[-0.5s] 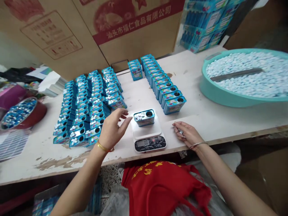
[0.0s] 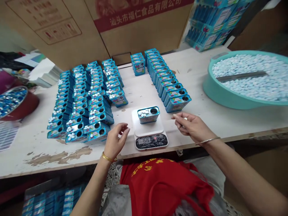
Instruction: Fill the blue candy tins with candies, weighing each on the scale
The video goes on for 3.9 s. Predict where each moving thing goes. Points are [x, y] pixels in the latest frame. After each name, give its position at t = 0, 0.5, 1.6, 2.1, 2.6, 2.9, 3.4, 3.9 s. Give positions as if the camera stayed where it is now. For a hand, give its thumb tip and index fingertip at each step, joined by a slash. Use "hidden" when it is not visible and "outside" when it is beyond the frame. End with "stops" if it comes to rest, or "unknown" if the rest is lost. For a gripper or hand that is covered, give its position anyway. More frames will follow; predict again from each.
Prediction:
handful of white candies: hidden hidden [182, 120] [213, 145] [206, 147] [202, 139] hidden hidden
left hand: [129, 129]/[129, 126] [134, 124]/[135, 118] [127, 125]/[128, 122] [130, 129]/[129, 126] [135, 125]/[134, 117] [137, 125]/[135, 113] [148, 124]/[142, 109] [148, 118]/[150, 106]
right hand: [173, 115]/[173, 119] [149, 108]/[149, 110] [174, 112]/[172, 113] [212, 131]/[205, 133] [202, 132]/[199, 134] [196, 125]/[192, 130] [172, 109]/[168, 112] [158, 97]/[153, 106]

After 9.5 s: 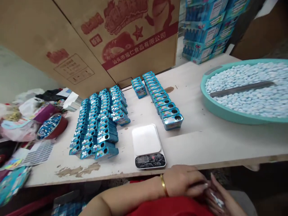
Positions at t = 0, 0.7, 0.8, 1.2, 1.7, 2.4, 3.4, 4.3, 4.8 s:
blue candy tin: [122, 119] [122, 119] [122, 119] [122, 121] [145, 135] stops
handful of white candies: [217, 200] [184, 196] [176, 189] [169, 161] [173, 161] [176, 170] hidden hidden hidden
left hand: [207, 192]/[205, 187] [119, 128]/[119, 123] [119, 124]/[119, 120] [122, 119]/[122, 118] [144, 136]/[144, 135] [129, 160]/[129, 157] [126, 152]/[127, 150] [127, 150]/[127, 145] [140, 147]/[135, 134]
right hand: [207, 176]/[203, 188] [175, 183]/[173, 176] [168, 174]/[167, 172] [163, 151]/[164, 149] [166, 150]/[167, 151] [172, 161]/[169, 160] [142, 136]/[141, 133] [151, 135]/[158, 135] [145, 139]/[145, 131]

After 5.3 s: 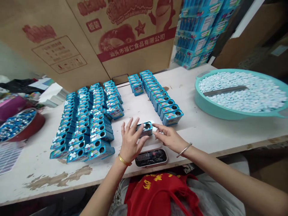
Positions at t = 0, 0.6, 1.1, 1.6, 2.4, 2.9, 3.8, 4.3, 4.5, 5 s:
blue candy tin: [144, 129] [146, 126] [137, 93] [136, 89] [138, 90] stops
blue candy tin: [115, 112] [115, 112] [115, 112] [120, 113] [129, 116] [146, 132] [142, 120] stops
handful of white candies: hidden [180, 136] [179, 136] [179, 136] [184, 142] [181, 154] hidden hidden hidden hidden
left hand: [146, 136]/[145, 124] [145, 124]/[150, 107] [136, 93]/[137, 86] [134, 92]/[133, 84] [129, 118]/[128, 118] [146, 133]/[143, 124] [145, 164]/[136, 155] [145, 162]/[138, 154] [145, 163]/[138, 153] [145, 163]/[134, 146]
right hand: [152, 132]/[150, 124] [174, 132]/[171, 131] [173, 132]/[169, 131] [173, 135]/[170, 132] [179, 138]/[179, 135] [180, 154]/[177, 148] [148, 126]/[149, 128] [146, 129]/[142, 128] [145, 127]/[143, 126] [165, 143]/[164, 144]

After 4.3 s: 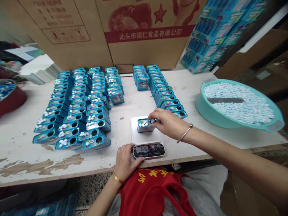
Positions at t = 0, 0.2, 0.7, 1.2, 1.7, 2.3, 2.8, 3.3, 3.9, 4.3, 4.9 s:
left hand: [143, 157]/[136, 148] [143, 157]/[136, 147] [143, 158]/[133, 140] [142, 139]/[131, 120] [157, 125]/[151, 108] [147, 123]/[144, 108] [133, 147]/[129, 136] [131, 149]/[129, 139] [132, 148]/[129, 139] [142, 120]/[138, 110] [145, 113]/[145, 106]
right hand: [152, 123]/[148, 122] [152, 121]/[149, 120] [167, 140]/[163, 141] [177, 126]/[172, 127] [219, 109]/[227, 108] [233, 109]/[231, 108] [171, 98]/[170, 99] [155, 104]/[153, 105] [167, 126]/[166, 125] [158, 107]/[154, 105] [160, 106]/[156, 96]

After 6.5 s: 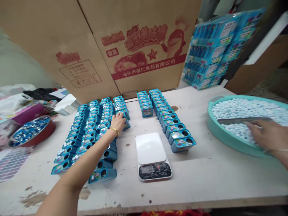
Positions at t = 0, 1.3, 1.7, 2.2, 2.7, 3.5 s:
blue candy tin: [125, 124] [152, 144] stops
handful of white candies: hidden [267, 128] [183, 140] [168, 159] [161, 164] [173, 172]
left hand: [125, 124]/[124, 124] [135, 160]/[133, 157] [139, 160]/[139, 151] [145, 146]/[144, 147] [146, 145]/[144, 147] [157, 150]/[158, 140]
right hand: [245, 125]/[249, 125] [256, 120]/[255, 123] [175, 135]/[176, 134] [163, 151]/[162, 154] [159, 149]/[154, 157] [168, 160]/[165, 163]

